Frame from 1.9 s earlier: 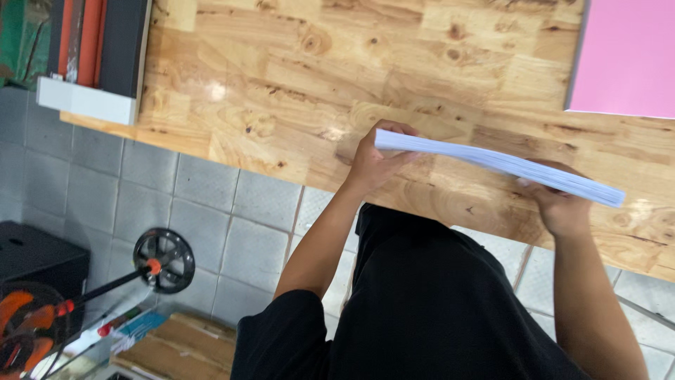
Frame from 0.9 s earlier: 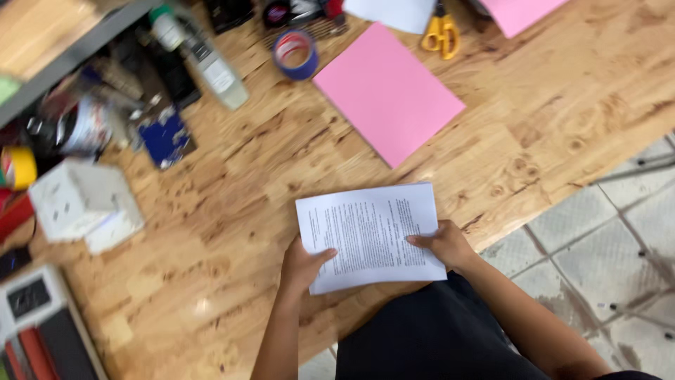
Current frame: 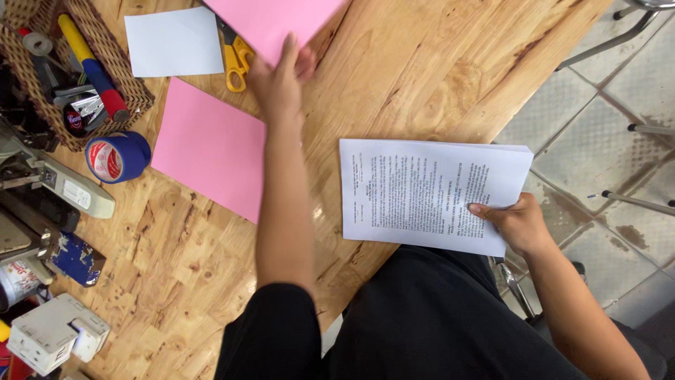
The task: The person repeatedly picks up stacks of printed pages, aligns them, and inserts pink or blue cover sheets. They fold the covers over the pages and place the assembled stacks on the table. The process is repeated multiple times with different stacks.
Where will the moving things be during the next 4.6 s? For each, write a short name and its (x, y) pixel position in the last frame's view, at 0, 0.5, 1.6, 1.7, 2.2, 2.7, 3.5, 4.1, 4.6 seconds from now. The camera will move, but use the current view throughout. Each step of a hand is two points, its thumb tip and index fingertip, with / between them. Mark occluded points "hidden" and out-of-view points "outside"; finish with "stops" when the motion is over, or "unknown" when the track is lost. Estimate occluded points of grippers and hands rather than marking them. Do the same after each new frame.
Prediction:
thick stack of printed pages: (430, 196) (511, 181) (385, 230) (389, 228) (436, 333) (295, 224) (297, 227) (302, 216) (301, 217)
pink cover sheet: (276, 17) (373, 187) (341, 190) (380, 192) (378, 349) (260, 243) (264, 253) (272, 234) (275, 228)
left hand: (291, 34)/(293, 39) (337, 220)/(342, 219) (333, 240)/(323, 221) (335, 252)/(319, 237) (284, 378)/outside (273, 268)/(258, 264) (281, 274)/(243, 269) (278, 261)/(269, 256) (278, 259)/(266, 255)
right hand: (476, 208)/(476, 197) (549, 217)/(544, 191) (425, 247)/(424, 231) (425, 246)/(424, 227) (401, 230)/(396, 221) (326, 214)/(322, 201) (328, 211)/(313, 178) (327, 204)/(322, 192) (325, 207)/(318, 191)

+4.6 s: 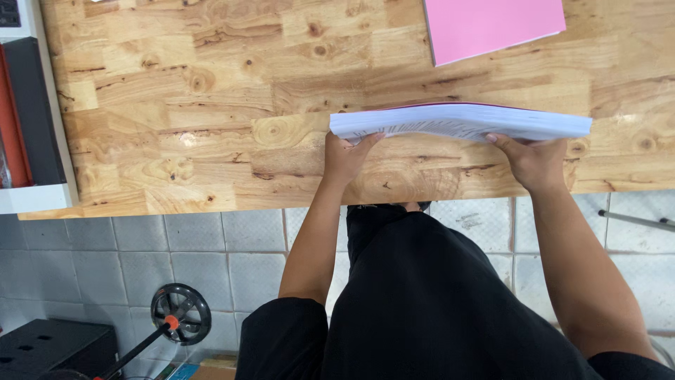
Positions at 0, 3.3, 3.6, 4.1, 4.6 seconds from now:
thick stack of printed pages: (456, 120) (432, 178) (419, 161) (433, 160) (458, 151)
pink cover sheet: hidden outside (28, 29) (343, 131) (370, 140)
left hand: (382, 133)/(372, 119) outside outside (289, 105)/(288, 96) (322, 105)/(316, 93)
right hand: (487, 134)/(501, 116) (454, 193)/(466, 192) (445, 179)/(459, 177) (428, 169)/(448, 166) (427, 161)/(458, 151)

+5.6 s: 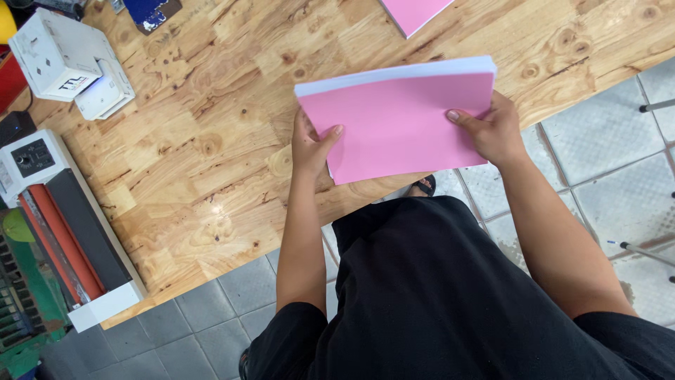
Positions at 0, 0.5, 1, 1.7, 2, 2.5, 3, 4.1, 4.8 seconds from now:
thick stack of printed pages: (399, 72) (403, 66) (414, 90) (411, 89) (412, 89) (414, 78) (420, 106) hidden hidden
pink cover sheet: (401, 125) (405, 96) (410, 105) (407, 104) (408, 105) (411, 106) (418, 115) outside outside
left hand: (339, 124)/(319, 104) (339, 119)/(318, 99) (348, 121)/(328, 89) (305, 99)/(306, 73) (340, 125)/(319, 85) (351, 123)/(337, 106) (349, 131)/(342, 126) outside outside/(338, 10)
right hand: (448, 112)/(454, 101) (452, 106)/(462, 79) (453, 107)/(463, 86) (453, 106)/(470, 70) (449, 108)/(456, 88) (450, 113)/(456, 101) (457, 114)/(466, 104) outside outside

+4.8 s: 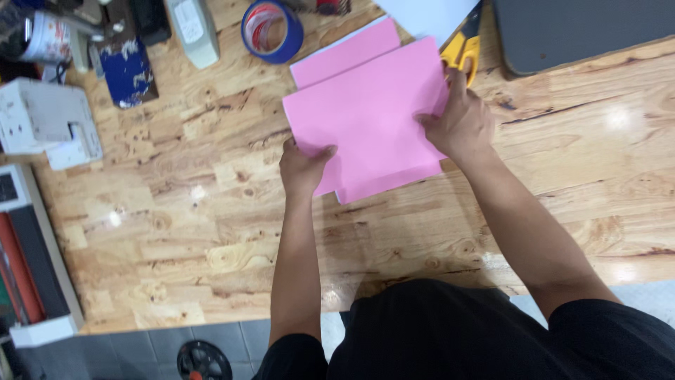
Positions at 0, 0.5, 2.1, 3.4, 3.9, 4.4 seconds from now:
pink cover sheet: (367, 118) (373, 118) (370, 140) stops
uneven stack of printed pages: hidden hidden outside (322, 211) (322, 247) (314, 233)
left hand: (336, 147)/(302, 141) (324, 147)/(295, 135) outside (267, 256)/(253, 245) (262, 276)/(252, 266) (260, 261)/(246, 248)
right hand: (423, 117)/(452, 73) (592, 140)/(609, 132) outside (379, 227)/(377, 212) (368, 262)/(371, 247) (360, 254)/(370, 242)

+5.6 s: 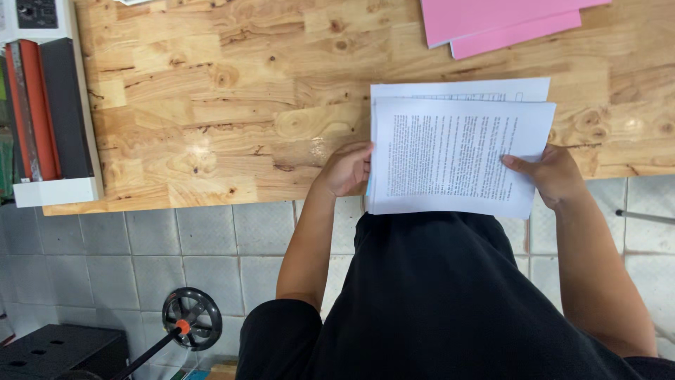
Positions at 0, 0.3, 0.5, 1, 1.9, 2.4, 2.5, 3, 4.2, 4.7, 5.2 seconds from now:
uneven stack of printed pages: (459, 153) (469, 186) (467, 184) (471, 180) (477, 186) (493, 192) (492, 191) (482, 189) (399, 86) (379, 104) (384, 150)
light blue cover sheet: (368, 188) (374, 201) (377, 196) (385, 188) (395, 159) (427, 147) (423, 138) (422, 128) (604, 140) stops
left hand: (374, 143)/(390, 146) (388, 168)/(395, 169) (391, 168)/(393, 167) (379, 165)/(395, 161) (395, 173)/(390, 158) (432, 192)/(424, 166) (429, 185)/(436, 172) (425, 176)/(423, 159) (320, 123)/(313, 98) (312, 123)/(306, 105) (313, 142)/(307, 129)
right hand: (504, 160)/(504, 145) (515, 201)/(524, 196) (515, 209)/(525, 200) (514, 207)/(514, 196) (518, 208)/(517, 195) (520, 211)/(520, 197) (521, 212)/(521, 198) (531, 221)/(537, 198) (501, 106)/(506, 55) (431, 126)/(441, 116) (427, 164)/(438, 155)

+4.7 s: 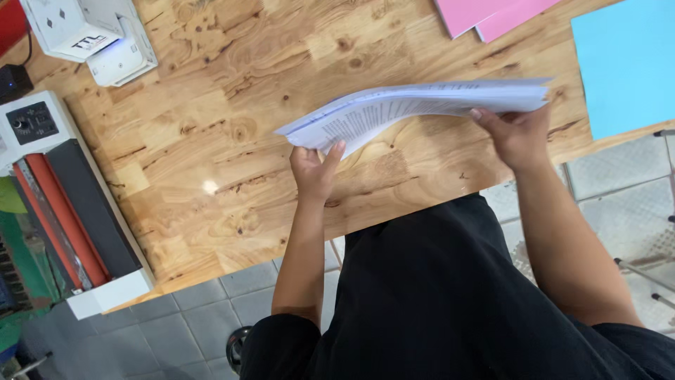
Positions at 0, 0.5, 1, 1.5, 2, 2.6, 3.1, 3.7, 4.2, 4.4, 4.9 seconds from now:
uneven stack of printed pages: (406, 106) (426, 152) (425, 122) (394, 132) (407, 116) (410, 91) (407, 83) (413, 80) (380, 98) (378, 98) (374, 103)
left hand: (341, 145)/(329, 129) (347, 165)/(339, 154) (340, 152)/(326, 129) (333, 145)/(327, 130) (332, 132)/(316, 108) (335, 120)/(316, 95) (409, 191)/(358, 123) (407, 155)/(343, 114) stops
right hand: (468, 113)/(476, 99) (476, 153)/(486, 141) (463, 150)/(480, 127) (451, 149)/(458, 137) (456, 136)/(464, 124) (455, 121)/(463, 108) (384, 179)/(408, 136) (392, 141)/(410, 21) (357, 144)/(356, 42) (353, 145)/(351, 46) (358, 161)/(355, 63)

